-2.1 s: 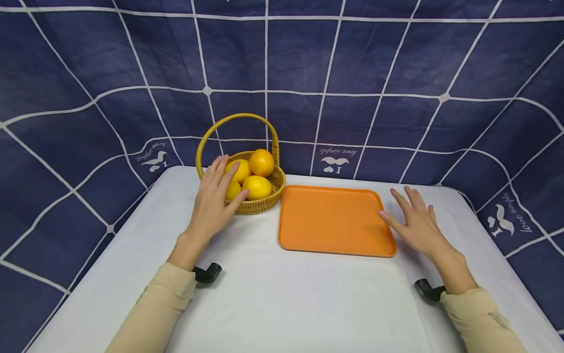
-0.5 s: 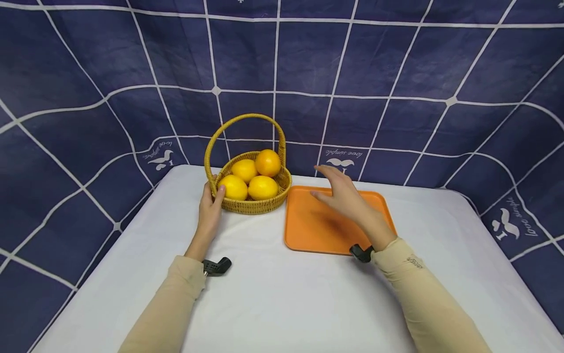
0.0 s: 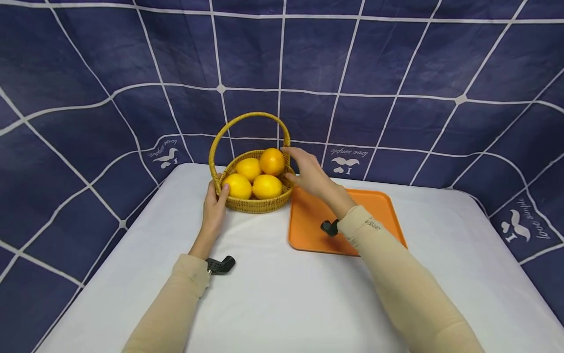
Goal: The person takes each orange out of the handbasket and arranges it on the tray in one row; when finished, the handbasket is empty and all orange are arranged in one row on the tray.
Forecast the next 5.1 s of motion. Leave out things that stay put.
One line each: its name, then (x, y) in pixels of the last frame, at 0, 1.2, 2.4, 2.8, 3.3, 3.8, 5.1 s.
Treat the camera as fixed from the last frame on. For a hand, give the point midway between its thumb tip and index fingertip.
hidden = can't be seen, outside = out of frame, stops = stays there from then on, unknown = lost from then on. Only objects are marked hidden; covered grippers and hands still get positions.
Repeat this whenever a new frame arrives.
orange: (272, 162) (269, 164) (281, 164) (312, 178) (308, 190) stops
right hand: (280, 160) (264, 162) (278, 162) (310, 176) (304, 188) (293, 176) (258, 178)

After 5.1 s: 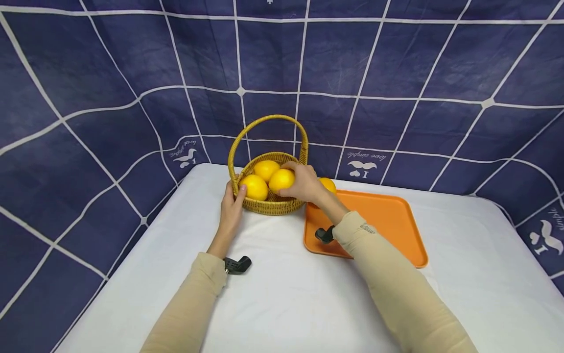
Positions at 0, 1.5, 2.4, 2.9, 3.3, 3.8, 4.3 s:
orange: (283, 181) (350, 195) stops
right hand: (275, 180) (349, 184) (338, 167) (291, 169) (266, 174) (248, 184) (251, 183)

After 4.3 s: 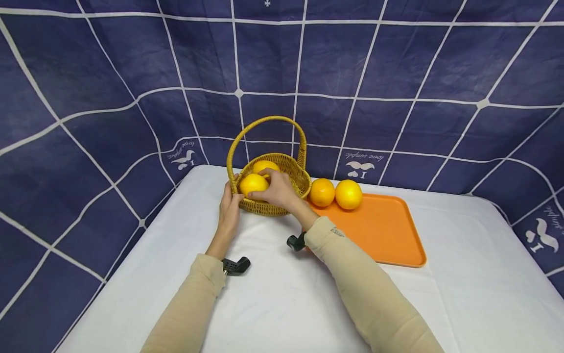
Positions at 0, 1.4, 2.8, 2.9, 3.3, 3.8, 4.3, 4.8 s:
orange: (255, 187) (350, 179) (376, 198) stops
right hand: (249, 184) (352, 171) (386, 185) (386, 185) (389, 179) (358, 167) (307, 168) (276, 167)

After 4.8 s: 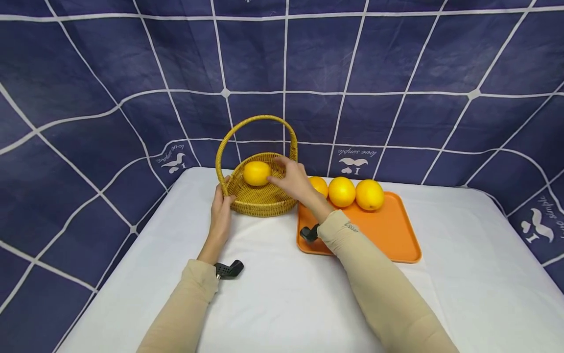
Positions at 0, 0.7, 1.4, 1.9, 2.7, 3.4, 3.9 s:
orange: (257, 174) (255, 174) (256, 179) (268, 175) (312, 177) (379, 178) (403, 189)
right hand: (266, 167) (245, 173) (248, 177) (260, 173) (307, 174) (380, 171) (405, 180)

